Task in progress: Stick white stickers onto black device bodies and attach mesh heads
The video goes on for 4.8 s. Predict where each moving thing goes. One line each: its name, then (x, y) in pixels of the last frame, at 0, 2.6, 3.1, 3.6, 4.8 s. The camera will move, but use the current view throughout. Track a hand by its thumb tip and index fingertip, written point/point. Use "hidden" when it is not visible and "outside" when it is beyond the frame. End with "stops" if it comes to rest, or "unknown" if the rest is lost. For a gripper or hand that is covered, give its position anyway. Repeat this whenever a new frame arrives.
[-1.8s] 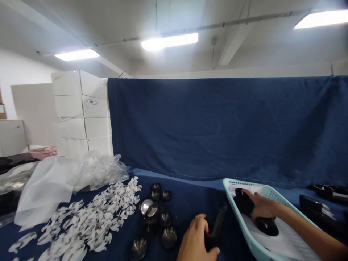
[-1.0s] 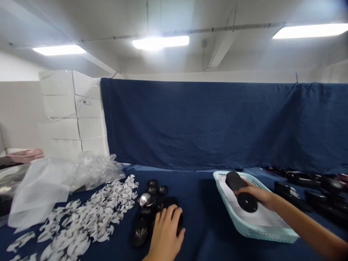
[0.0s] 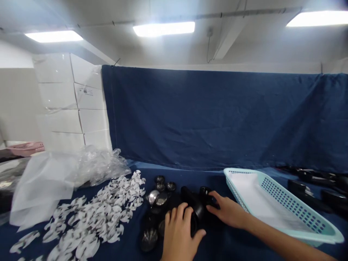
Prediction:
light blue plastic basket: (277, 206) (277, 206) (250, 177) (249, 177) (249, 180)
dark blue cloth curtain: (213, 120) (201, 112) (212, 119) stops
right hand: (208, 205)/(207, 196) (217, 141)/(215, 143) (235, 190)/(233, 178) (235, 187)/(234, 176) (214, 224)/(206, 213)

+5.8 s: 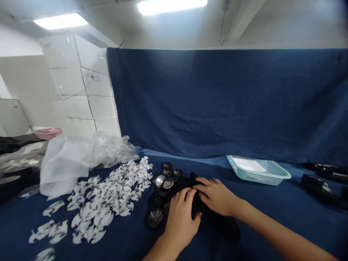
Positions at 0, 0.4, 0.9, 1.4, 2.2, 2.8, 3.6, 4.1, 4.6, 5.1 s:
black device body: (183, 190) (185, 196) (184, 190) (184, 188) (184, 185) (184, 185) (191, 196) (193, 197) stops
black device body: (197, 190) (196, 197) (200, 201) (203, 197) (207, 189) stops
black device body: (226, 223) (218, 211) (227, 207) stops
white fan-shaped sticker: hidden hidden hidden hidden hidden hidden (202, 196) (188, 184) (188, 191) (188, 191)
left hand: (195, 214)/(197, 191) (193, 211)/(192, 188) (199, 224)/(199, 196) (211, 228)/(204, 194) (201, 216)/(202, 200) (196, 217)/(199, 197) (200, 202)/(198, 187) (188, 191)/(187, 180) (188, 194)/(189, 190) (188, 195)/(189, 192)
right hand: (202, 193)/(193, 189) (208, 186)/(207, 186) (206, 199)/(209, 205) (164, 181)/(165, 174) (142, 199)/(142, 192) (139, 196)/(138, 192) (204, 193)/(202, 189) (207, 197)/(202, 192) (193, 213)/(189, 185) (193, 210)/(189, 190)

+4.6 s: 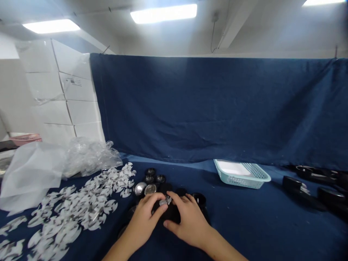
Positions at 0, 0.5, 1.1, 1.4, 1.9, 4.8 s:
left hand: (163, 204)/(166, 200) (163, 205)/(165, 202) (164, 211)/(165, 207) stops
right hand: (167, 225)/(166, 194) (168, 222)/(166, 200) (168, 222)/(166, 200) (168, 222)/(167, 200) (171, 221)/(165, 209) unknown

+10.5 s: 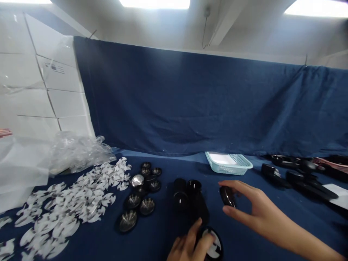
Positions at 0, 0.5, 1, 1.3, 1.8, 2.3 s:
black device body: hidden (210, 247) (209, 251) (208, 253) (209, 255) (207, 251)
round metal mesh head: (228, 197) (229, 214) (220, 219) (217, 243) (217, 244) (214, 238)
right hand: (223, 206)/(218, 186) (227, 226)/(220, 199) (219, 233)/(208, 206) outside/(198, 231) outside/(198, 240) (221, 250)/(205, 210)

